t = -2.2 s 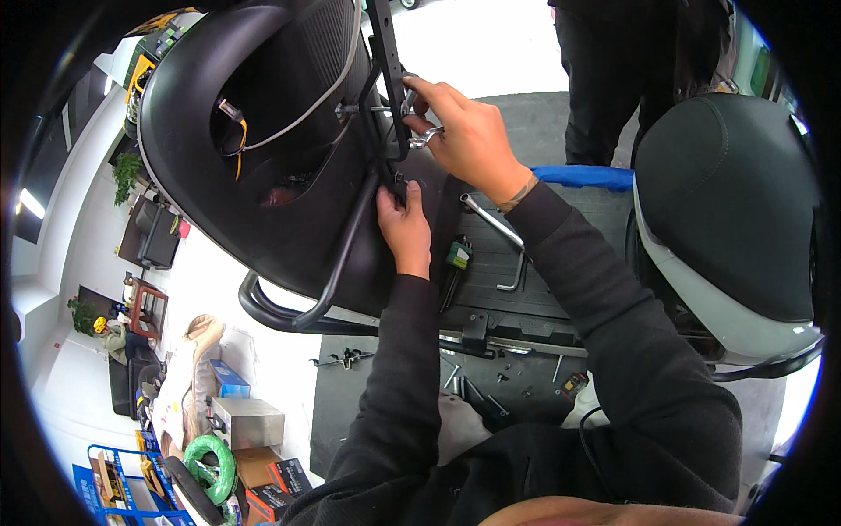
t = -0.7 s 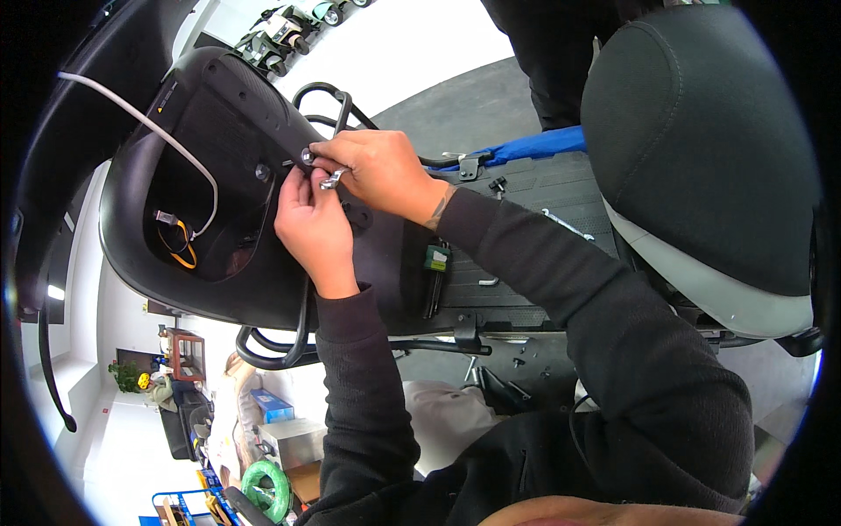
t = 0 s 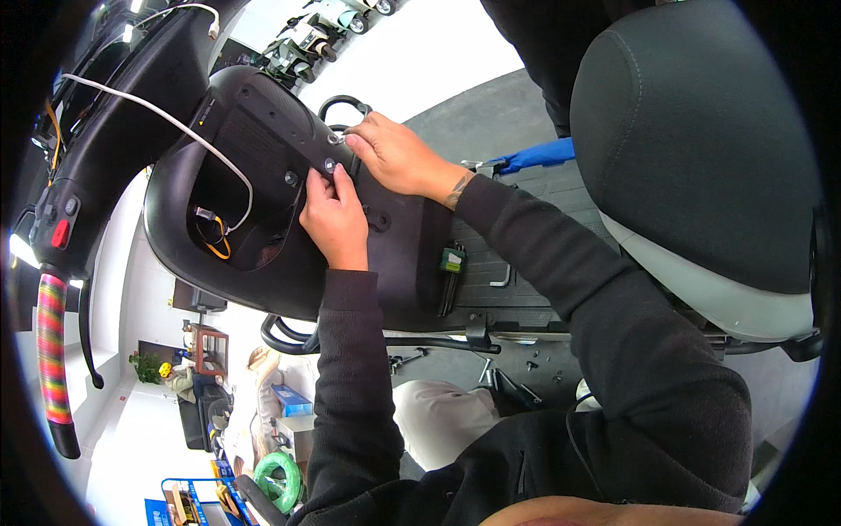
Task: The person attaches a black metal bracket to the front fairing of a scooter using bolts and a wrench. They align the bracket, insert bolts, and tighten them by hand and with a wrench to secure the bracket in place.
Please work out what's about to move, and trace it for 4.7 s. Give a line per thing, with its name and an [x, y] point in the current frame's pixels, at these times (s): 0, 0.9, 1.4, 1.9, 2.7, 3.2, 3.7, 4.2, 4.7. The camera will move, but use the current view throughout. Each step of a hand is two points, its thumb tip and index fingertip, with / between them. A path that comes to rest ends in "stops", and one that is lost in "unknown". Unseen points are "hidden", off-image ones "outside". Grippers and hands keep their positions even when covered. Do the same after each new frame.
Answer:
silver offset ring wrench: [352, 138] [351, 161] [359, 155] [362, 145] [367, 200] [332, 201] [365, 138] [371, 146] [379, 162]
black metal bracket: [297, 137] [301, 138] [318, 127] [324, 127] [328, 117] [337, 107] [340, 113] [339, 120] [346, 122]
long silver hex bolt: [322, 167] [321, 168] [328, 162] [330, 160] [328, 161] [300, 180] [326, 159] [335, 153] [340, 149]
left hand: [340, 168]/[333, 170] [369, 223]/[349, 219] [391, 218]/[396, 224] [393, 218]/[398, 224] [395, 213]/[399, 219] [400, 209]/[405, 217] stops
right hand: [351, 146]/[350, 138] [352, 165]/[348, 156] [358, 160]/[356, 151] [361, 157]/[366, 143] [347, 171]/[363, 176] [332, 199]/[321, 189] [378, 158]/[370, 134] [377, 158]/[367, 138] [376, 165]/[372, 143]

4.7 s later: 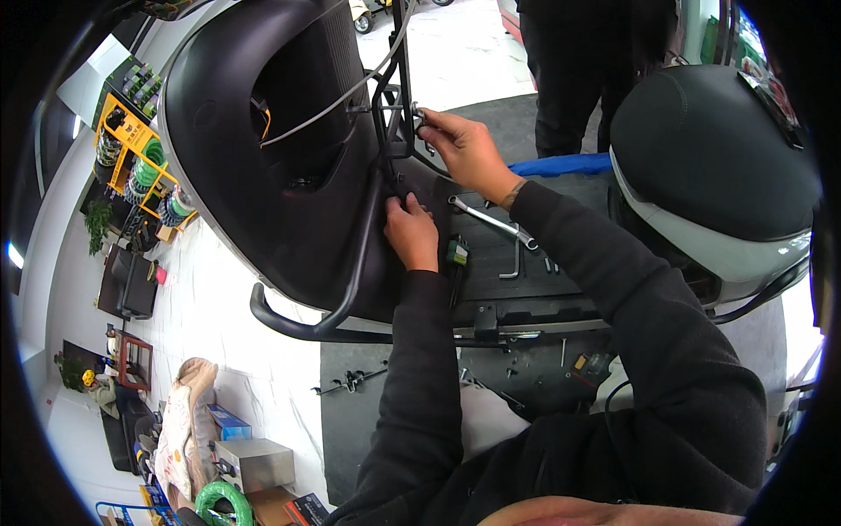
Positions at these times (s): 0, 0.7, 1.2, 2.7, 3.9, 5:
silver offset ring wrench: [423, 133] [422, 159] [421, 143] [422, 88] [404, 132] [408, 95]
black metal bracket: [402, 84] [398, 67] stops
left hand: [413, 195]/[410, 199] [434, 183]/[433, 178] [442, 171]/[424, 150] [516, 117]/[510, 116] [425, 130]/[411, 117] [484, 187]/[478, 182]
right hand: [422, 135]/[419, 113] [421, 134]/[421, 102] [417, 104]/[406, 107] [411, 116]/[435, 77] [408, 114]/[424, 130] [402, 114]/[414, 98]

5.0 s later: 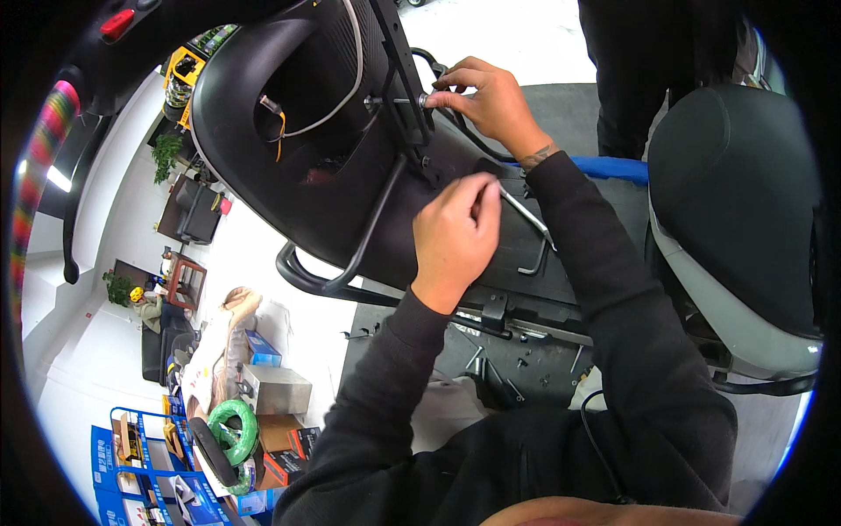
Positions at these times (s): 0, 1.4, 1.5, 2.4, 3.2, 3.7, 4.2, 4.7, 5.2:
silver offset ring wrench: [438, 83] hidden hidden [436, 145] [445, 34] [461, 64] [464, 93] [466, 120] [453, 109]
long silver hex bolt: [403, 101] hidden hidden [406, 102] [408, 97] [423, 91] [429, 91] [438, 86] [424, 92]
left hand: [492, 187]/[488, 180] [482, 60]/[464, 62] [497, 56]/[472, 66] [456, 180]/[460, 175] [466, 69]/[441, 51] [517, 69]/[480, 27] [567, 102]/[552, 92] [495, 137]/[464, 127] [466, 147]/[428, 114]
right hand: [428, 103]/[446, 85] [434, 102]/[453, 98] [437, 102]/[456, 92] [430, 99]/[432, 116] [451, 100]/[450, 93] [458, 97]/[458, 101] [459, 101]/[489, 84] [456, 87]/[465, 106] [483, 87]/[475, 104]

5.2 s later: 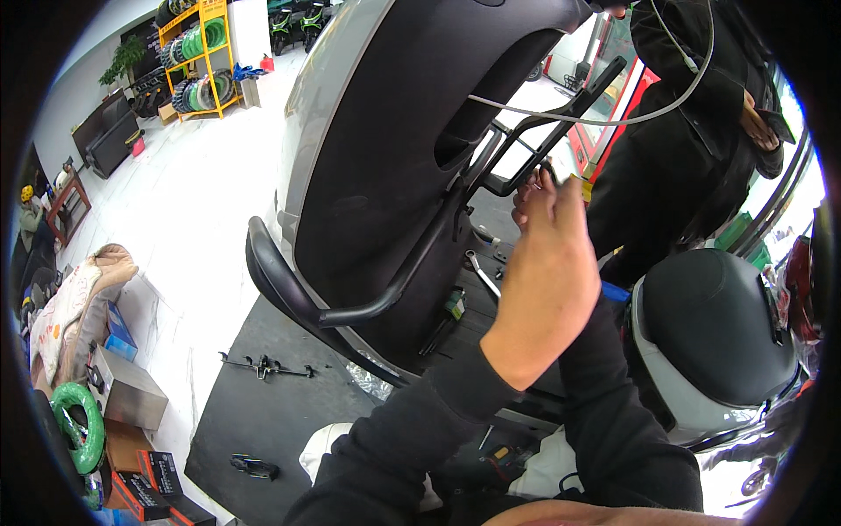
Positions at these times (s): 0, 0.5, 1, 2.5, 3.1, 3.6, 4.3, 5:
silver offset ring wrench: [541, 176] [568, 119] hidden [494, 164] [501, 137] [505, 121] [523, 131] [533, 124]
black metal bracket: [557, 134] [557, 134] [557, 134] [557, 134] [557, 134] [557, 134] [557, 134] [552, 110]
long silver hex bolt: [524, 145] [501, 142] hidden [487, 133] [465, 130] [450, 127] [470, 136] [475, 134]
left hand: [582, 223]/[568, 175] [582, 173]/[567, 126] [548, 181]/[505, 158] [515, 203]/[500, 188] [548, 100]/[529, 97] [547, 221]/[557, 202] [526, 153]/[506, 123] [496, 154]/[481, 144]
right hand: [550, 169]/[534, 178] [527, 168]/[508, 171] [500, 160]/[491, 148] [499, 146]/[488, 176] [505, 145]/[480, 181] [483, 154]/[480, 174] [519, 149]/[501, 191] [513, 144]/[499, 134]

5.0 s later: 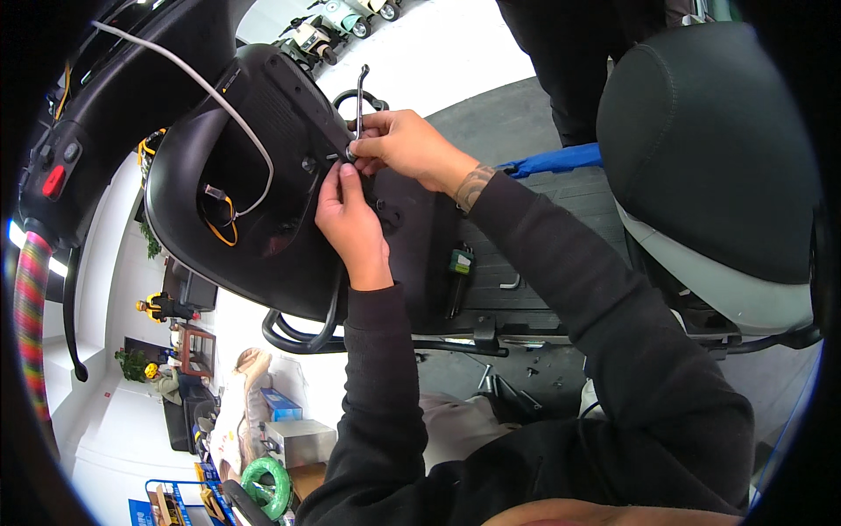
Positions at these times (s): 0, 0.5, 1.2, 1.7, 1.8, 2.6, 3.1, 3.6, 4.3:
silver offset ring wrench: [360, 108] [346, 124] [336, 192] [352, 223] [362, 212] [367, 171] [370, 153] [357, 118] [372, 145]
black metal bracket: [319, 121] [318, 118] [317, 120] [322, 115] [324, 115] [342, 116] stops
left hand: [347, 167]/[347, 157] [349, 163]/[348, 155] [353, 172]/[359, 156] [334, 186]/[352, 160] [328, 185]/[349, 163] [335, 171]/[350, 161] [341, 168]/[347, 159] stops
right hand: [352, 146]/[349, 140] [353, 156]/[347, 134] [360, 174]/[346, 162] [361, 209]/[340, 190] [359, 205]/[344, 189] [366, 177]/[355, 152] [373, 157]/[354, 144] [369, 141]/[352, 132] [387, 153]/[378, 136]

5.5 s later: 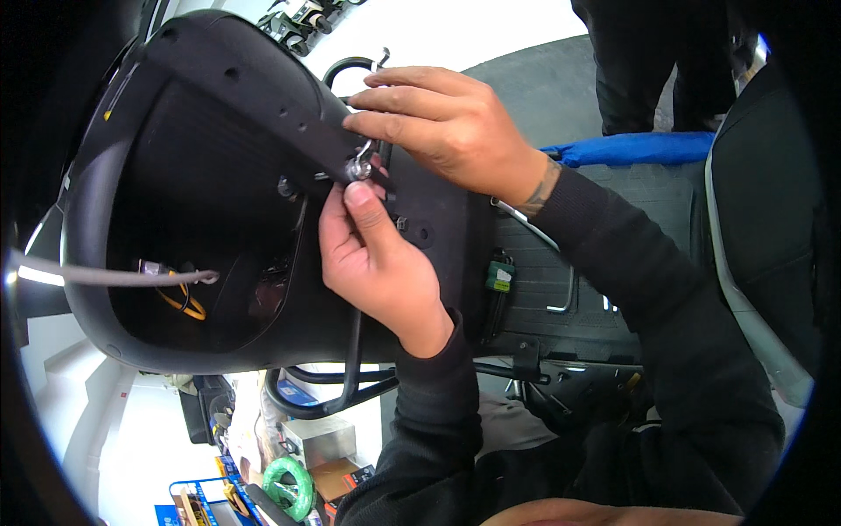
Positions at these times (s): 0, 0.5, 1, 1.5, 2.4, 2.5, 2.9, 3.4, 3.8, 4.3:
silver offset ring wrench: [372, 118] [398, 174] [383, 194] [384, 192] [384, 178] [380, 169] [328, 93] [395, 139] [381, 190] [372, 213]
black metal bracket: [305, 131] [288, 144] [291, 142] [287, 145] [285, 147] [285, 146] [279, 151] [278, 149] [298, 127] [286, 142]
left hand: [353, 184]/[359, 169] [342, 192]/[347, 164] [339, 194]/[356, 168] [335, 196]/[348, 174] [342, 194]/[339, 184] [345, 192]/[316, 190] [361, 189]/[330, 169] [344, 191]/[329, 192] [341, 189]/[338, 160] [299, 173]/[323, 137]
right hand: [390, 129]/[356, 118] [405, 181]/[381, 139] [400, 229]/[381, 153] [396, 224]/[379, 150] [400, 191]/[367, 156] [400, 173]/[369, 154] [347, 127]/[312, 116] [396, 138]/[385, 134] [381, 207]/[381, 173] [367, 228]/[363, 195]

